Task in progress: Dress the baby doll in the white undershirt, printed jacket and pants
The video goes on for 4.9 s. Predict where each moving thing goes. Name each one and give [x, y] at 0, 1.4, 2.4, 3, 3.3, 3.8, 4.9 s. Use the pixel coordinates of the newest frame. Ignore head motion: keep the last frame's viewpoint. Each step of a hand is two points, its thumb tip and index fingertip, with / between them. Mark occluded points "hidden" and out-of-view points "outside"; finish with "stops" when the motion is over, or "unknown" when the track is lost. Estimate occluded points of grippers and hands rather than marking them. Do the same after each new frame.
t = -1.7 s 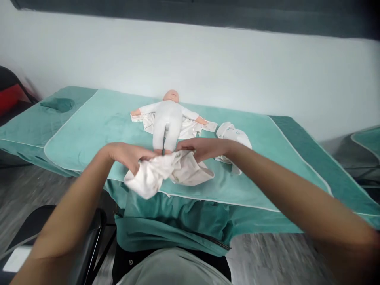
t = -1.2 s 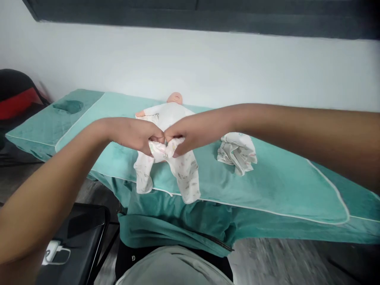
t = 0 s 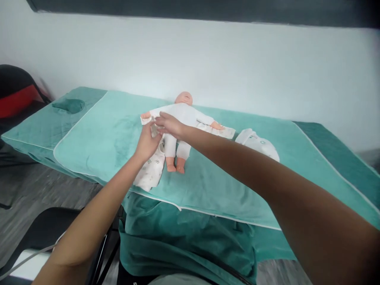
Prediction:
baby doll: [181, 120] [135, 107] stops
cream printed baby pants: [152, 164] [151, 154] [159, 156] [174, 144] [172, 155] [191, 166] [176, 168]
cream printed baby jacket: [205, 128] [205, 128] [188, 152] [188, 159] [169, 166] [189, 173] [183, 174]
left hand: [162, 132]/[156, 122] [129, 113]/[130, 114] [165, 155]/[177, 150] [161, 137]/[162, 137] [161, 150]/[159, 146] [176, 171]/[180, 169] [146, 145]/[159, 132]

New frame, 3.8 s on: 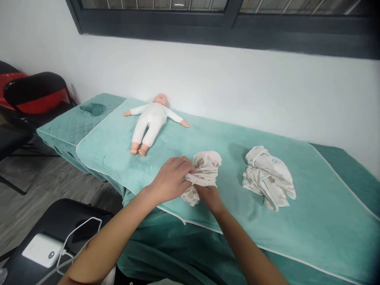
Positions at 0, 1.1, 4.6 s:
cream printed baby pants: [202, 174] [189, 174] [133, 217]
cream printed baby jacket: [202, 179] [196, 180] [133, 217]
white baby jacket with teal print: [265, 186] [265, 186] [262, 176]
white baby pants with teal print: [272, 168] [272, 168] [281, 165]
left hand: [188, 177]/[192, 176] [163, 149]/[176, 140] [171, 225]/[172, 221]
right hand: [190, 178]/[184, 172] [208, 185]/[208, 181] [257, 176]/[265, 176]

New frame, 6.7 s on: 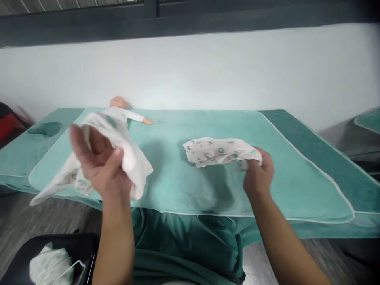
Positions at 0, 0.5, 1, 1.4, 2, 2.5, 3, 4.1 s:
white baby jacket with teal print: [113, 154] [138, 167] [148, 165] [162, 161] [168, 151] [167, 148] [168, 143] [170, 142]
white baby pants with teal print: [199, 158] [233, 166] [241, 172] stops
left hand: [127, 154]/[77, 128] [146, 158]/[137, 142] [161, 166]/[168, 152] [129, 155]/[130, 152] [137, 130]/[131, 127] [155, 137]/[157, 136] [157, 132]/[158, 127] [139, 148]/[140, 145]

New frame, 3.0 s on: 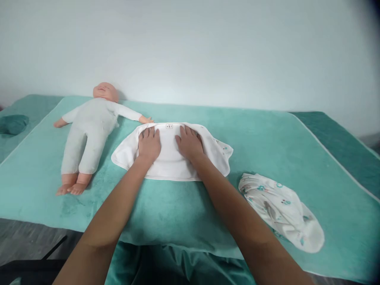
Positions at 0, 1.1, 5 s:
left hand: [157, 138]/[158, 129] [130, 166]/[132, 160] [134, 173]/[135, 187]
right hand: [178, 135]/[180, 126] [149, 138]/[150, 130] [149, 131]/[148, 130]

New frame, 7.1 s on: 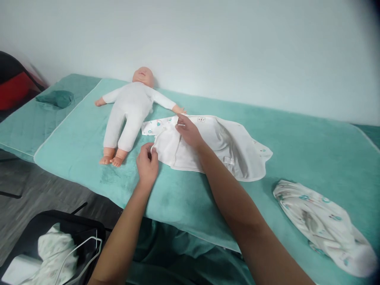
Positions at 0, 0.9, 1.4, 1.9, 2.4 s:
left hand: [154, 149]/[154, 145] [179, 167]/[184, 161] [248, 182]/[252, 162] [246, 169]/[247, 165] [257, 174]/[246, 171]
right hand: [174, 127]/[175, 117] [237, 128]/[236, 121] [260, 134]/[252, 135] [271, 133]/[276, 137] [267, 134]/[269, 127]

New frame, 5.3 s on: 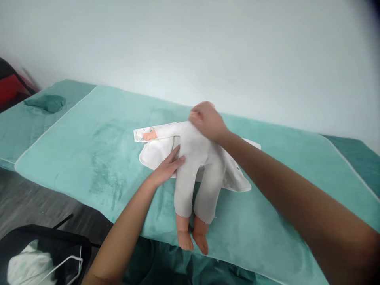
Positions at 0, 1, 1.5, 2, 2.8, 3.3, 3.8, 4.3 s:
baby doll: [201, 154] [210, 149] [212, 154] [206, 154] [202, 153] [202, 148] [197, 147] [193, 146]
white baby jacket with teal print: [166, 150] [174, 153] [173, 156] [174, 154] [170, 154] [196, 158] [227, 171] [211, 167]
left hand: [185, 155]/[180, 145] [157, 130]/[157, 132] [157, 127]/[153, 133] [164, 133]/[163, 137] [169, 128]/[167, 137] [179, 123]/[175, 132] [214, 127]/[212, 133] [172, 146]/[165, 147]

